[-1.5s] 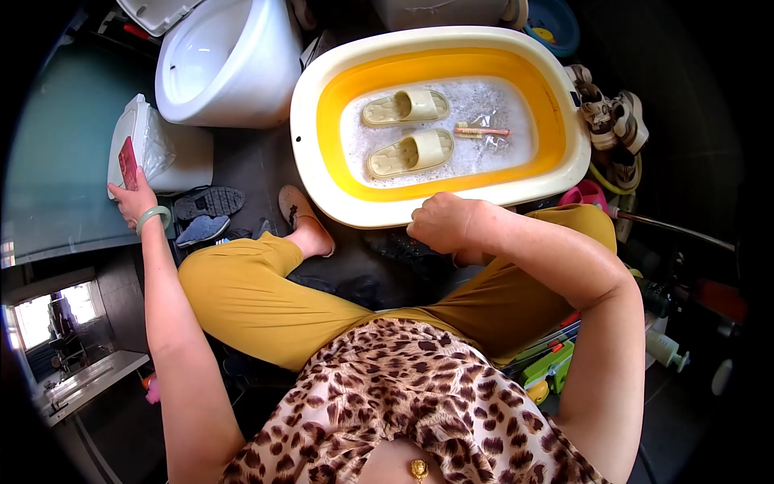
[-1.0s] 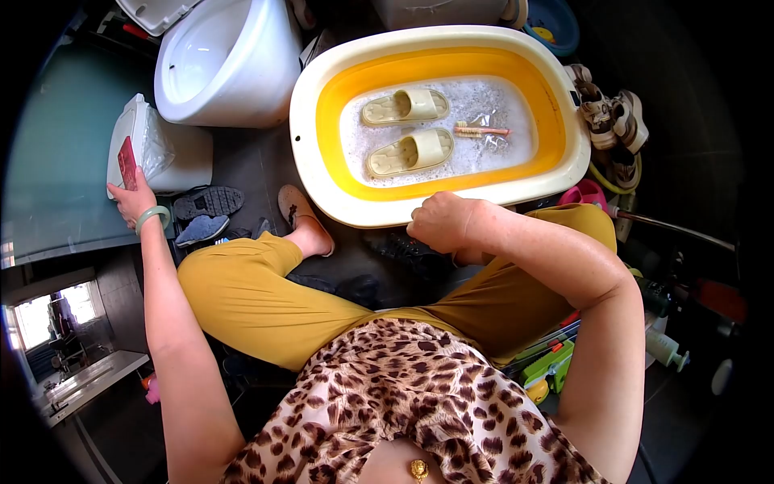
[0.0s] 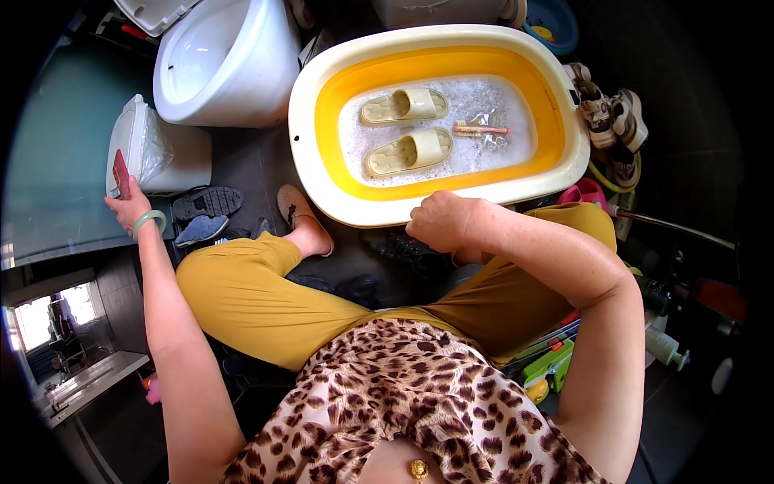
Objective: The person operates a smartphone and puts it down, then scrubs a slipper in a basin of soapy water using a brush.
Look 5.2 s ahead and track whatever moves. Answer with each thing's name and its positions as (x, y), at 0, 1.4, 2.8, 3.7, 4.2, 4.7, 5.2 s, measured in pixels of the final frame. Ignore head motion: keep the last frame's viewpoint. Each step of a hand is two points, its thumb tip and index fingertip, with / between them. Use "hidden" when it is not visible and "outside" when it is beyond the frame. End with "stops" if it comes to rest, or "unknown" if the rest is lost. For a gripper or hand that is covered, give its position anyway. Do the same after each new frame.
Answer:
smartphone in red case: (121, 175) (122, 175) (138, 175) stops
left hand: (121, 155)/(95, 179) (123, 155)/(95, 179) (106, 172)/(128, 146) (108, 172)/(128, 147) (111, 170)/(131, 147) stops

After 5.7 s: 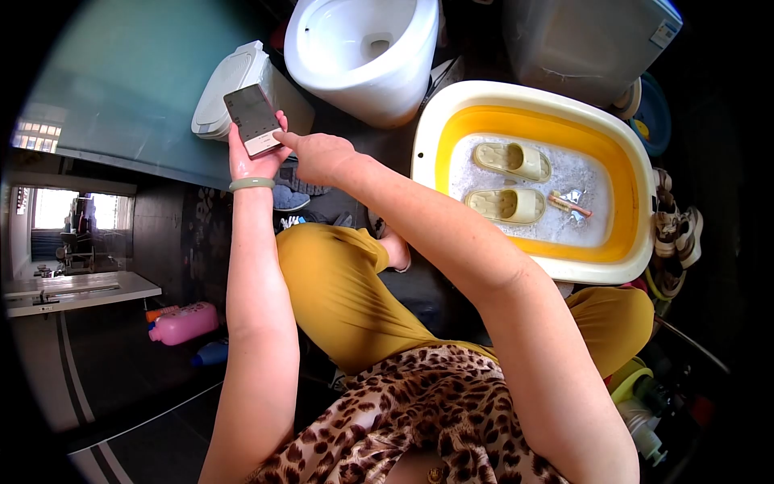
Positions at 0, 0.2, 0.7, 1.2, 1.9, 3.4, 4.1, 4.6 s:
smartphone in red case: (254, 121) (256, 122) (258, 125) (260, 125) (262, 124) (221, 103) stops
left hand: (221, 102)/(255, 86) (221, 103)/(255, 88) (223, 104)/(257, 92) (226, 103)/(260, 91) (230, 103)/(260, 91) (218, 95)/(200, 98) (214, 88)/(196, 85) (367, 49)/(382, 37)
right hand: (299, 149)/(269, 117) (304, 147)/(277, 113) (305, 148)/(276, 116) (303, 149)/(278, 118) (336, 154)/(315, 121) (392, 193)/(386, 181) (468, 219)/(463, 204) (611, 238)/(608, 220)

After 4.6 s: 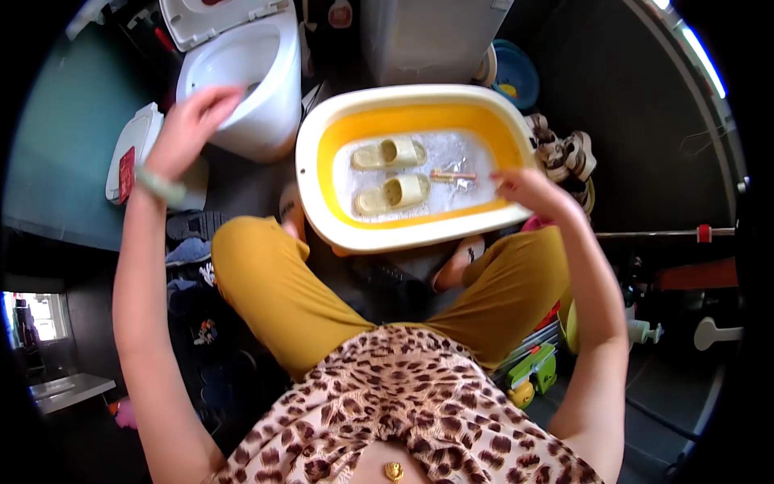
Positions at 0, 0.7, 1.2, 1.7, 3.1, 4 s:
pale green slipper: (389, 155) (389, 148) (410, 151) (393, 158) (391, 153) (391, 142)
pink scrub brush: (452, 177) (446, 170) (461, 143) (406, 131) (456, 139) (398, 128)
left hand: (232, 80)/(243, 70) (386, 128)/(380, 134) (403, 127)/(404, 130) (384, 134)/(387, 131) (381, 131)/(384, 132) (400, 128)/(397, 124)
right hand: (490, 170)/(483, 158) (451, 163)/(449, 161) (456, 146)/(459, 138) (405, 137)/(398, 128) (448, 146)/(448, 136) (409, 135)/(402, 122)

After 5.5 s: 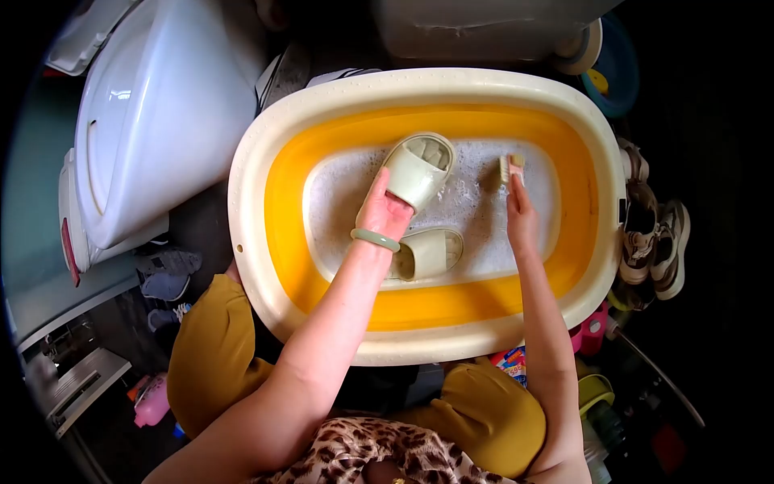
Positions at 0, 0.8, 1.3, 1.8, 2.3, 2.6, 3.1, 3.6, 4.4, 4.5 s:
pale green slipper: (408, 184) (403, 202) (410, 199) (401, 202) (405, 201) (408, 205) (406, 208) (399, 195) (393, 192) (388, 196)
pink scrub brush: (513, 175) (449, 174) (505, 179) (425, 180) (405, 219) (407, 217) (482, 171) (444, 190) (408, 179) (460, 180)
left hand: (374, 152)/(391, 146) (379, 161)/(390, 157) (371, 160)/(378, 159) (366, 160)/(380, 157) (371, 164)/(386, 160) (372, 162)/(383, 160) (374, 163)/(382, 165) (397, 168)/(393, 160) (408, 186)/(409, 183) (411, 190)/(405, 183)
right hand: (496, 177)/(499, 159) (437, 203)/(431, 175) (491, 180)/(495, 163) (422, 196)/(421, 170) (411, 222)/(406, 196) (417, 224)/(406, 200) (476, 183)/(475, 160) (443, 206)/(441, 178) (416, 193)/(409, 169) (446, 187)/(444, 163)

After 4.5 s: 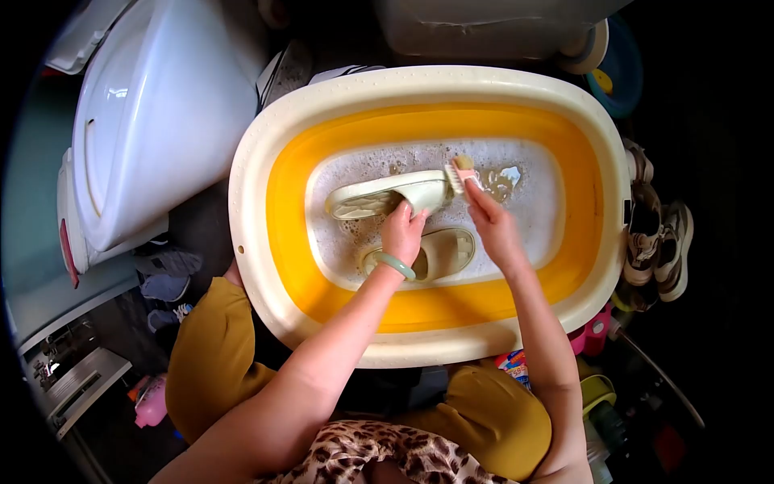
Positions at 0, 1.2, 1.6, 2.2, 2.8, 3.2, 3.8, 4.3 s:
pale green slipper: (393, 196) (388, 190) (384, 190) (392, 200) (394, 197) (397, 203) (407, 224) (403, 254)
pink scrub brush: (467, 180) (480, 172) (503, 184) (453, 176) (443, 181) (475, 201) (431, 221) (366, 209)
left hand: (416, 191)/(411, 184) (400, 176)/(394, 161) (394, 174)/(388, 160) (398, 178)/(394, 169) (406, 186)/(407, 178) (390, 168)/(389, 175) (403, 220)/(407, 200) (397, 249)/(394, 225)
right hand: (453, 188)/(451, 163) (468, 181)/(468, 160) (490, 191)/(491, 174) (449, 186)/(449, 162) (446, 194)/(441, 169) (479, 201)/(480, 182) (443, 241)/(428, 212) (361, 211)/(353, 191)

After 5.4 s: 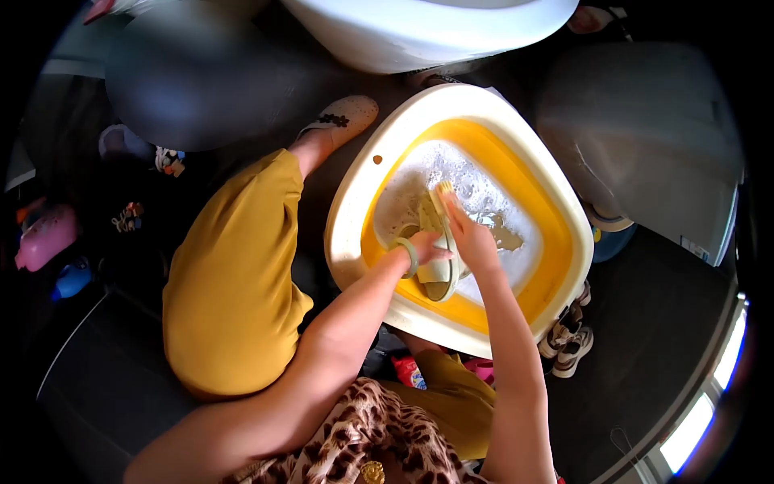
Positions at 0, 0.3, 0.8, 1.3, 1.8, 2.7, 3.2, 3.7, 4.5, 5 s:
pale green slipper: (435, 247) (435, 247) (434, 246) (435, 246) (432, 246) (434, 243) (435, 242) (431, 242) (437, 226) (439, 217)
pink scrub brush: (447, 203) (450, 223) (438, 195) (433, 188) (456, 239) (462, 283) (466, 264) (452, 241) (484, 243) (481, 222)
left hand: (440, 236)/(434, 223) (440, 240)/(429, 224) (438, 240)/(428, 229) (437, 237)/(430, 226) (437, 232)/(436, 225) (433, 226)/(435, 225) (431, 221)/(434, 223) (434, 220)/(437, 220) (433, 196)/(440, 197) (426, 183)/(433, 184)
right hand: (441, 205)/(441, 191) (446, 222)/(445, 206) (433, 189)/(431, 178) (430, 182)/(430, 169) (449, 248)/(450, 231) (455, 288)/(453, 267) (455, 274)/(455, 253) (448, 253)/(447, 233) (472, 259)/(475, 237) (476, 244)/(479, 222)

